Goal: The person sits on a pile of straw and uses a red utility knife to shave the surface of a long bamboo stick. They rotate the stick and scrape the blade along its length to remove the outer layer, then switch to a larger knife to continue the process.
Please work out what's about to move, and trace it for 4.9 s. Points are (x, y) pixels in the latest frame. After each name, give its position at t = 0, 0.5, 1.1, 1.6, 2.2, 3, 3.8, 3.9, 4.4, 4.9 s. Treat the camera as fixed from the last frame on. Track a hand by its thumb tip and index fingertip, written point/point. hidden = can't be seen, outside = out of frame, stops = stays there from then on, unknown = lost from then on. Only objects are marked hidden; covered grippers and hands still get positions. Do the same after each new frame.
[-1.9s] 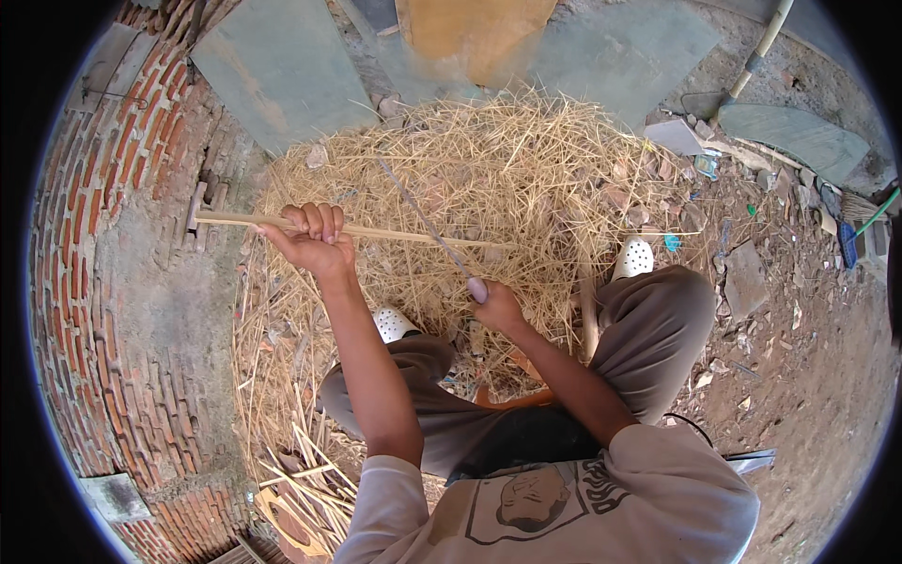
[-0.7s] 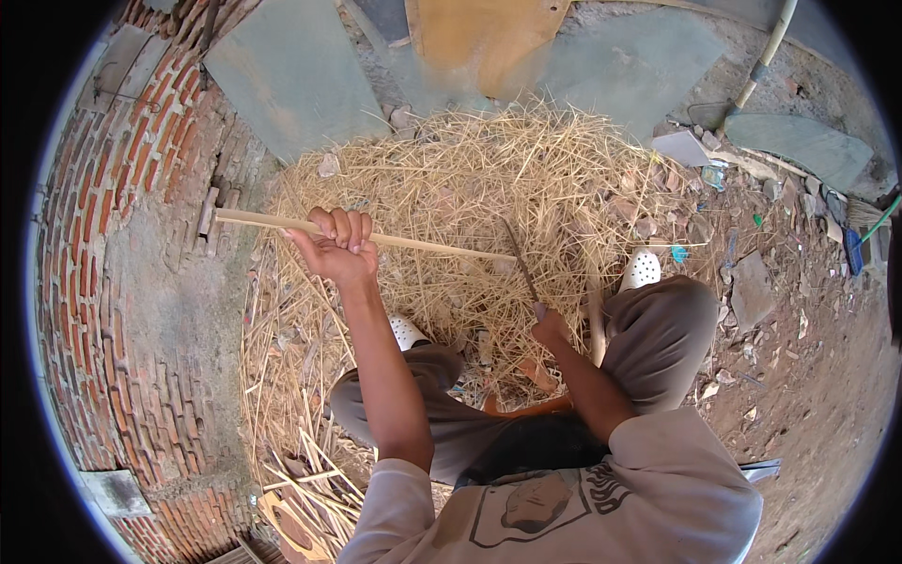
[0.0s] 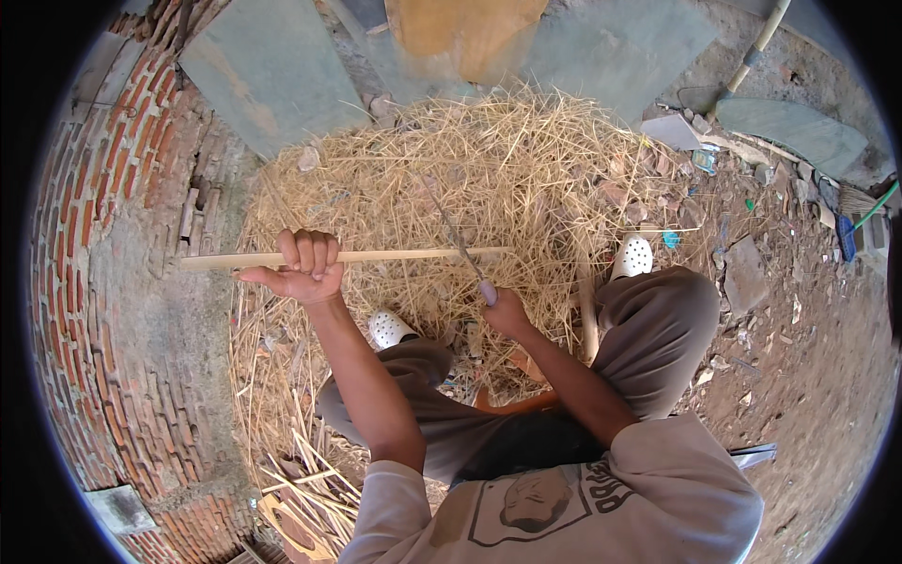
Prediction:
long bamboo strip: (350, 257) (348, 261) (345, 255) (353, 223) (310, 284) (308, 261) (311, 252) (304, 267) (275, 318) (290, 309)
large long-bladed knife: (461, 247) (454, 248) (502, 273) (528, 286) (501, 283) (514, 290) (519, 289) (515, 295) (512, 273) (515, 283)
left hand: (238, 280)/(291, 265) (237, 289)/(288, 269) (244, 271)/(296, 258) (234, 199)/(289, 207) (203, 270)/(258, 266) (196, 241)/(252, 244) (202, 234)/(250, 245) (195, 243)/(242, 254) (171, 325)/(219, 318) (198, 314)/(245, 315)
right hand: (484, 309)/(488, 303) (486, 309)/(489, 300) (512, 318)/(518, 312) (532, 329)/(543, 322) (519, 319)/(527, 313) (526, 324)/(532, 323) (534, 330)/(543, 326) (531, 323)/(541, 330) (532, 313)/(540, 304) (532, 322)/(536, 320)

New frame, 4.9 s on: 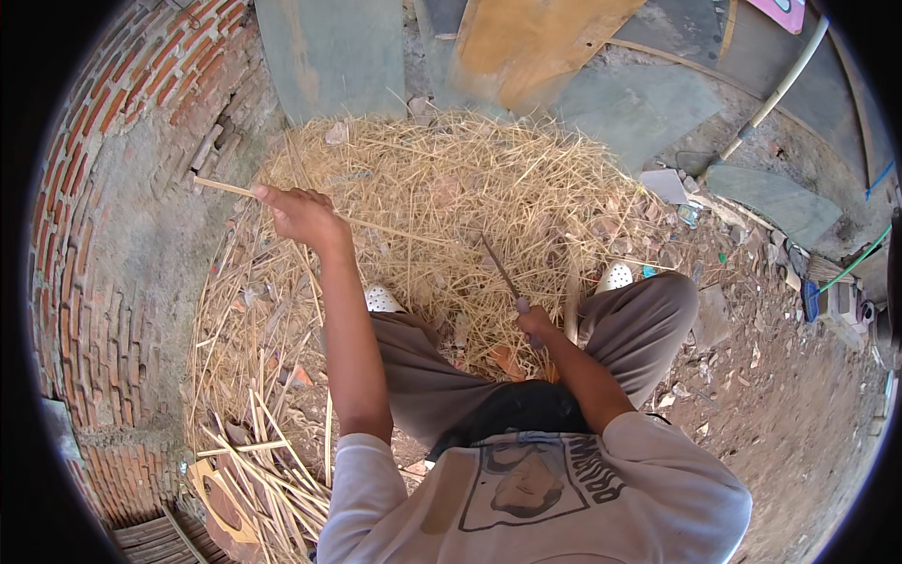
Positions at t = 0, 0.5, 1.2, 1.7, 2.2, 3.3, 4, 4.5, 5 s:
long bamboo strip: (347, 219) (354, 214) (348, 223) (322, 275) (375, 237) (403, 231) (436, 261) (439, 284) (461, 292)
large long-bladed knife: (509, 283) (497, 264) (507, 285) (528, 248) (703, 322) (650, 435) (656, 425) stops
left hand: (254, 192)/(297, 213) (256, 185)/(296, 205) (252, 193)/(292, 209) (211, 311)/(244, 299) (215, 315)/(243, 300) (229, 289)/(251, 276) (232, 324)/(255, 308) (216, 349)/(239, 338) (210, 309)/(238, 299)
right hand: (518, 320)/(521, 320) (519, 322)/(525, 313) (519, 318)/(524, 319) (558, 310)/(558, 305) (676, 376)/(679, 377) (597, 458)/(597, 464) (562, 400)/(572, 391) (578, 408)/(586, 400) (637, 396)/(646, 395)

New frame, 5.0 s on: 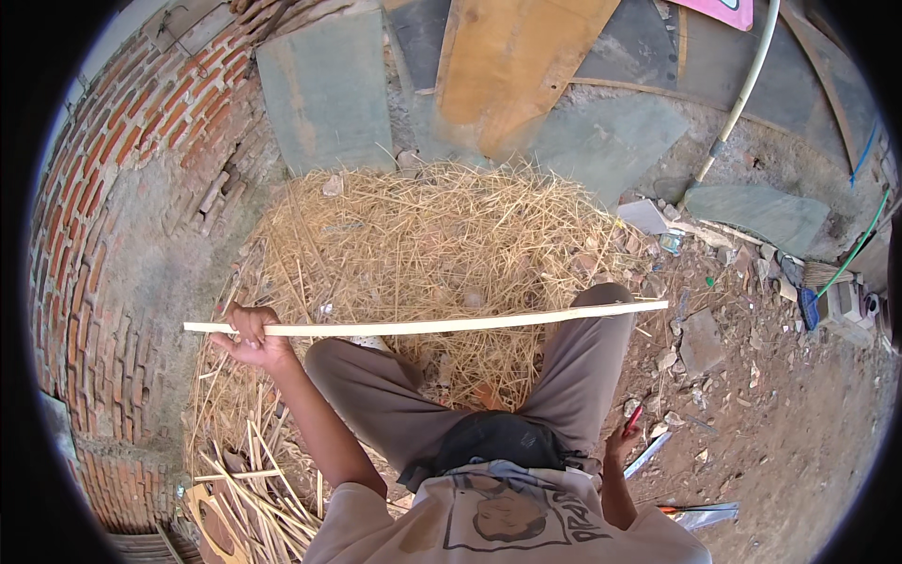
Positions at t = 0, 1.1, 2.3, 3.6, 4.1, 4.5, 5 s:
long bamboo strip: (427, 327) (435, 147) (441, 184) (453, 231) (478, 281) (404, 270) (402, 236)
red utility knife: (633, 420) (468, 175) (463, 240) (487, 208) (549, 160) (534, 188) (442, 261)
left hand: (209, 330)/(231, 322) (381, 203)/(433, 220) (432, 257)/(439, 255) (425, 337)/(427, 327) (406, 454)/(407, 440) (386, 420)/(401, 413) (412, 316)/(423, 313)
right hand: (624, 428)/(635, 426) (442, 197)/(448, 192) (445, 255)/(478, 241) (469, 221)/(506, 212) (531, 160)/(558, 174) (528, 187)/(547, 196) (442, 276)/(454, 260)

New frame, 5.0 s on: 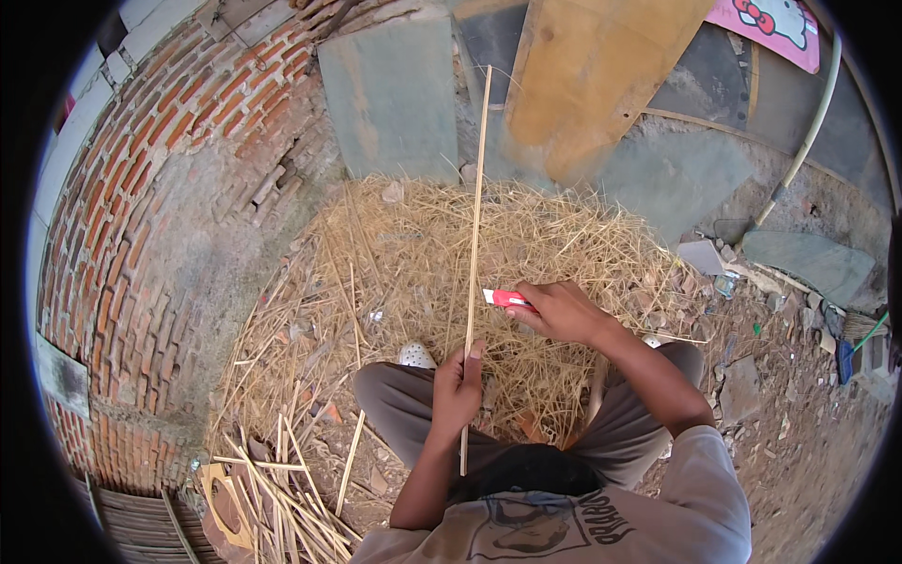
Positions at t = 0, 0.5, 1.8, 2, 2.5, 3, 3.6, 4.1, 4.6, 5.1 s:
long bamboo strip: (474, 268) (491, 264) (535, 312) (534, 320) (491, 291) (500, 303) (514, 320) (529, 331) (527, 334) (496, 283)
red utility knife: (513, 299) (513, 328) (573, 237) (582, 229) (508, 345) (519, 321) (551, 267) (574, 247) (612, 211) (513, 335)
left hand: (476, 351)/(486, 348) (490, 352)/(492, 346) (490, 443)/(487, 439) (484, 455)/(485, 446) (485, 389)/(489, 383) (485, 402)/(482, 396) (482, 448)/(480, 436) (478, 479)/(476, 467) (459, 496)/(464, 486) (482, 374)/(493, 366)
right hand: (512, 316)/(525, 298) (501, 348)/(524, 322) (552, 244)/(580, 252) (564, 239)/(589, 247) (493, 359)/(528, 337) (502, 336)/(538, 314) (532, 280)/(563, 272) (556, 253)/(584, 255) (600, 204)/(617, 221) (497, 356)/(530, 331)

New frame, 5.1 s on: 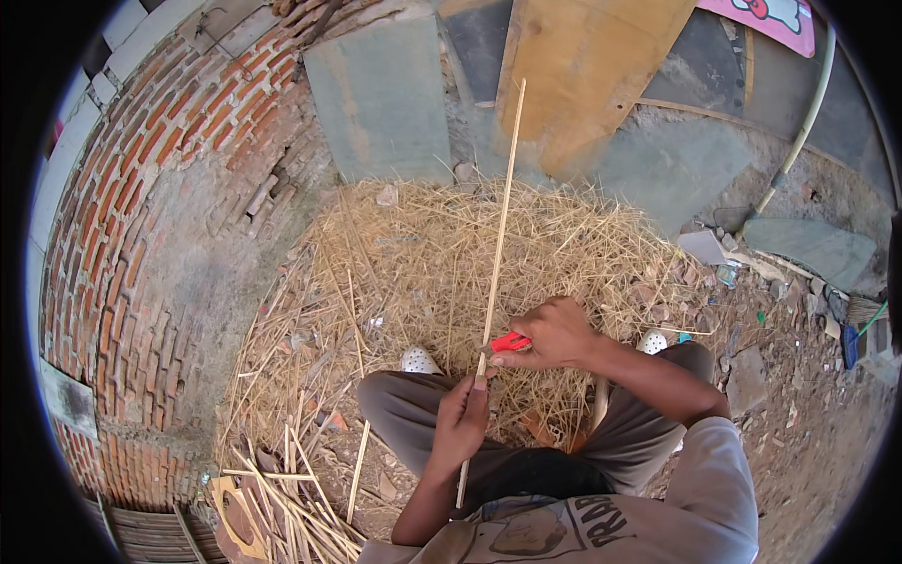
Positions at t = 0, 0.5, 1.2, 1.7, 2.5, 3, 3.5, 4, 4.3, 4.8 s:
long bamboo strip: (493, 289) (488, 301) (589, 320) (474, 278) (485, 305) (507, 320) (509, 324) (503, 344) (514, 346) (510, 338)
red utility knife: (513, 341) (507, 352) (578, 227) (523, 332) (498, 360) (535, 275) (540, 276) (530, 305) (554, 265) (552, 267)
left hand: (483, 383)/(494, 374) (482, 392)/(489, 380) (514, 461)/(518, 447) (476, 382)/(495, 377) (483, 388)/(488, 384) (493, 396)/(495, 389) (487, 430)/(489, 418) (476, 457)/(485, 448) (484, 451)/(488, 441) (480, 466)/(480, 456)
right hand: (498, 364)/(531, 335) (494, 368)/(526, 338) (552, 237)/(578, 247) (506, 351)/(539, 322) (490, 367)/(526, 341) (514, 298)/(548, 292) (523, 289)/(553, 275) (514, 322)/(549, 307) (524, 290)/(557, 285) (530, 288)/(563, 275)

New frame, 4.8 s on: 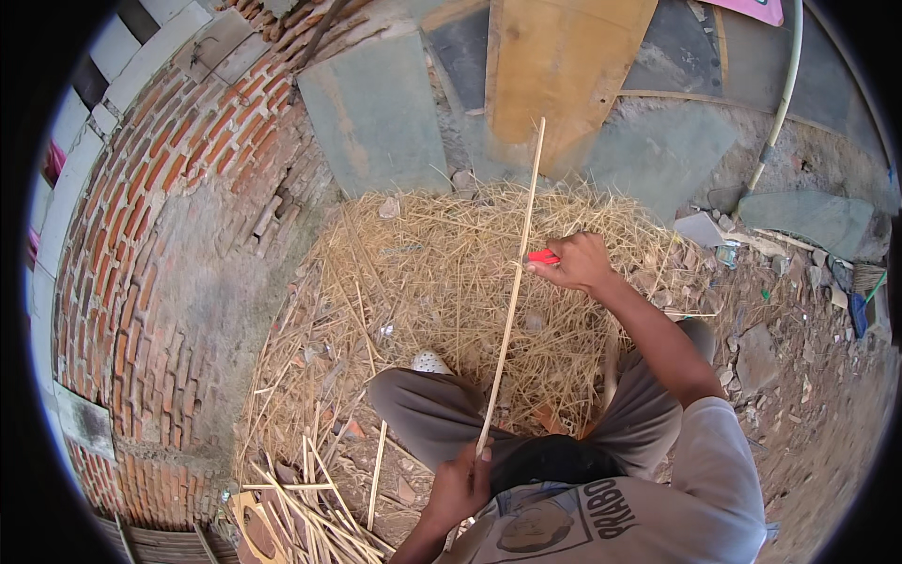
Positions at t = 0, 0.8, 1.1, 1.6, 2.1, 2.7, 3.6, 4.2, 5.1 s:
long bamboo strip: (509, 327) (552, 345) (524, 349) (495, 268) (494, 276) (512, 303) (577, 337) (478, 324) (506, 318)
red utility knife: (544, 258) (605, 186) (625, 182) (519, 328) (519, 319) (538, 264) (640, 175) (545, 259) (528, 292)
left hand: (487, 452)/(488, 443) (476, 514)/(479, 505) (483, 484)/(492, 477) (486, 346)/(505, 372) (492, 364)/(503, 390) (509, 409)/(508, 423) (492, 525)/(498, 520) (478, 412)/(485, 413) (498, 413)/(498, 399)
right hand: (525, 279)/(556, 265) (590, 194)/(611, 206) (604, 176)/(623, 196) (507, 349)/(535, 319) (506, 341)/(536, 311) (523, 276)/(553, 264) (629, 163)/(643, 185) (531, 271)/(565, 268) (511, 313)/(545, 301)

